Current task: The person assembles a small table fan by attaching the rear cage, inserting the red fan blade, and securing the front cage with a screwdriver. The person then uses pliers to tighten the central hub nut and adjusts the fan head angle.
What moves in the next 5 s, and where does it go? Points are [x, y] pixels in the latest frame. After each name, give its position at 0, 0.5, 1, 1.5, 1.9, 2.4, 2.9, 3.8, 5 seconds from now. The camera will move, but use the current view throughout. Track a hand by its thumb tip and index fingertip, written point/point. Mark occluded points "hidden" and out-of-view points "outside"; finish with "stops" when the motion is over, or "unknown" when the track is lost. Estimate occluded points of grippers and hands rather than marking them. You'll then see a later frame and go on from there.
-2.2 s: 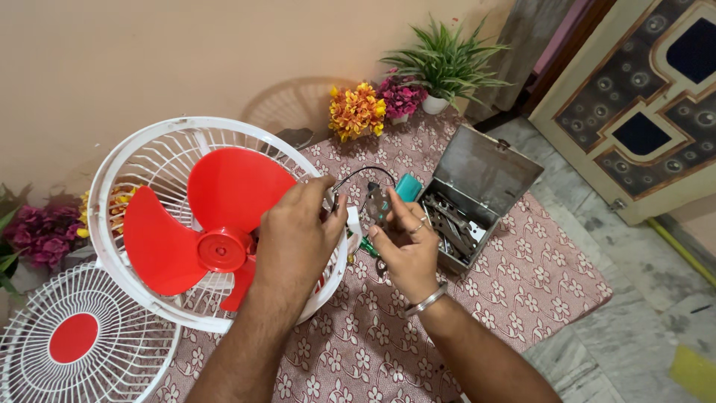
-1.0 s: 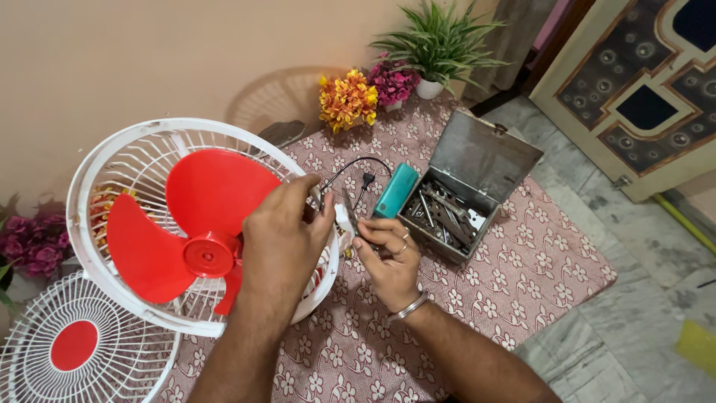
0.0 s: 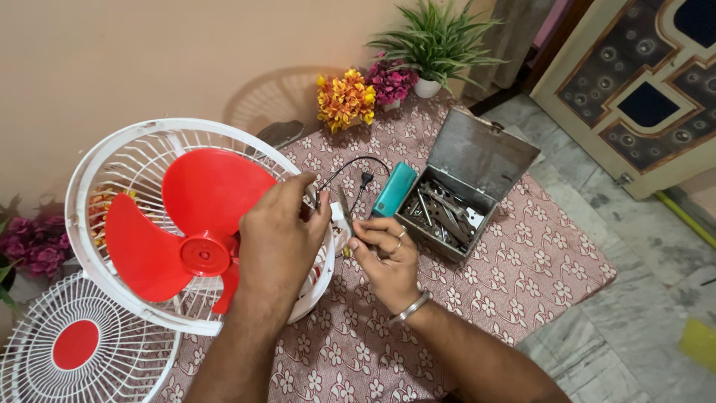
white table fan with red blades: [205, 251] [203, 253] [202, 249] [205, 252] [207, 252] [205, 253] [199, 248] [193, 252] [189, 251]
flat multi-hole metal spanner: [348, 218] [350, 219] [350, 212] [349, 213] [350, 215] [349, 216] [350, 217] [371, 213] [351, 209]
small dark metal spanner: [312, 196] [311, 199] [294, 215] [304, 223] [323, 257] [316, 229] [307, 196] hidden hidden
left hand: [326, 195]/[310, 176] [327, 199]/[309, 176] [308, 210]/[300, 202] [315, 240]/[306, 231] [335, 274]/[327, 262] [337, 274]/[319, 245] [318, 196]/[301, 181] [316, 187]/[307, 179] [316, 186]/[307, 179]
right hand: [353, 242]/[353, 228] [351, 245]/[354, 231] [355, 240]/[357, 229] [355, 241]/[357, 230] [355, 241]/[357, 230] [356, 243]/[357, 230] [357, 246]/[356, 232] [396, 221]/[381, 205] [365, 225]/[371, 205]

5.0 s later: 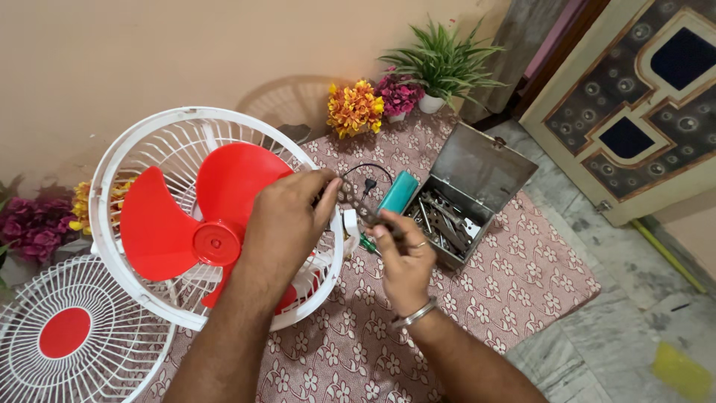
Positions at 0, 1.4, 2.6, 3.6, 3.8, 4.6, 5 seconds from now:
flat multi-hole metal spanner: [365, 213] [360, 226] [359, 229] [356, 223] stops
left hand: [340, 187]/[331, 179] [338, 189]/[331, 180] [339, 188]/[332, 181] [337, 188]/[331, 180] [337, 187]/[331, 180] [329, 228]/[320, 213] [338, 288]/[329, 258]
right hand: [378, 229]/[384, 211] [366, 238]/[368, 224] [356, 257]/[363, 230] [355, 259]/[359, 231] stops

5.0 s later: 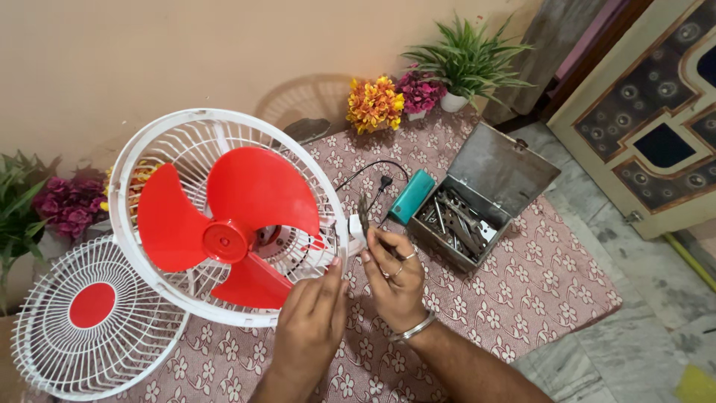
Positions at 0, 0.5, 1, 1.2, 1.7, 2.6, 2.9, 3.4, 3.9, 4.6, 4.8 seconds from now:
white table fan with red blades: [226, 237] [223, 239] [224, 236] [220, 238] [218, 241] [208, 244] [211, 239] [210, 240] [207, 241] [217, 234] [214, 235]
small dark metal spanner: hidden [333, 241] [335, 249] [335, 254] [330, 213] [302, 236] [300, 198] [270, 256] [286, 259] [306, 262] [307, 254]
left hand: [344, 288]/[336, 257] [340, 288]/[339, 255] [343, 299]/[359, 177] [340, 302]/[339, 196] [340, 221]/[341, 189] [312, 249]/[298, 228] [300, 222]/[292, 198] [286, 247]/[264, 235] [288, 247]/[270, 233] [323, 281]/[311, 272] [326, 297]/[314, 272]

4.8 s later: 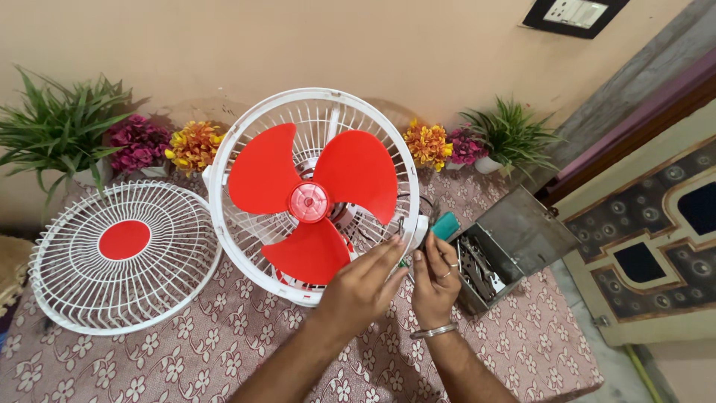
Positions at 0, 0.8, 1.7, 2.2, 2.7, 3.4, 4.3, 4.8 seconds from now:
small dark metal spanner: [396, 233] [399, 227] [404, 210] [393, 221] [381, 232] [392, 241] [398, 240] [398, 237]
left hand: [401, 272]/[399, 248] [398, 252]/[427, 143] [418, 197]/[421, 173] [402, 233]/[401, 217] [380, 263]/[372, 265] [388, 261]/[382, 274] [403, 265]/[395, 272] [401, 270]/[397, 260]

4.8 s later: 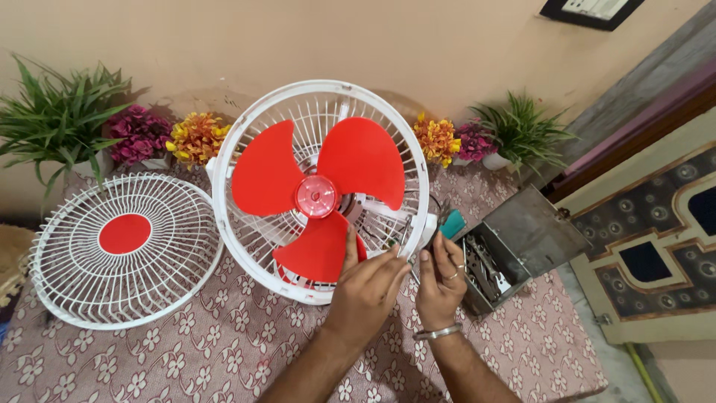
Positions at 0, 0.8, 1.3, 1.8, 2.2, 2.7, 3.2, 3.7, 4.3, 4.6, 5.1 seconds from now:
small dark metal spanner: [404, 240] [400, 238] [397, 234] [403, 239] [406, 245] [411, 236] [411, 227] hidden hidden hidden hidden
left hand: [407, 274]/[403, 263] [392, 279]/[401, 265] [403, 284]/[408, 252] [407, 270]/[407, 248] [402, 287]/[428, 210] [409, 269]/[426, 192] [413, 255]/[431, 192] [423, 242]/[427, 217] [300, 287]/[288, 281] [366, 344]/[349, 293] [329, 319]/[332, 286]

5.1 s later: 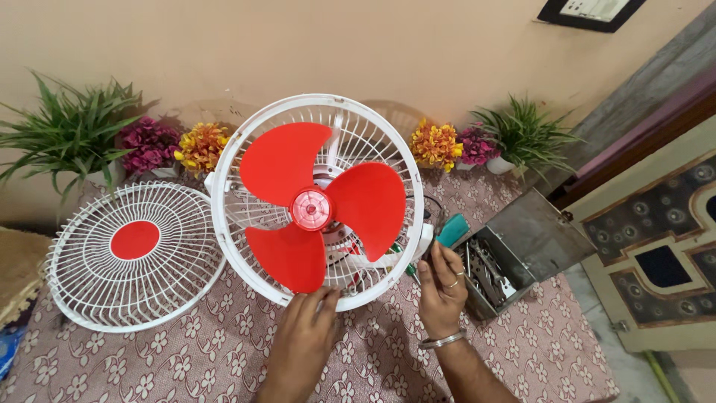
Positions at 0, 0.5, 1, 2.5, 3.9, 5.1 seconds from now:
small dark metal spanner: hidden hidden [336, 180] [372, 239] [411, 238] [396, 232]
left hand: [331, 324]/[334, 291] [366, 341]/[362, 309] [348, 197]/[338, 168] [374, 241]/[381, 223] [402, 267]/[410, 245] [394, 256]/[398, 235]

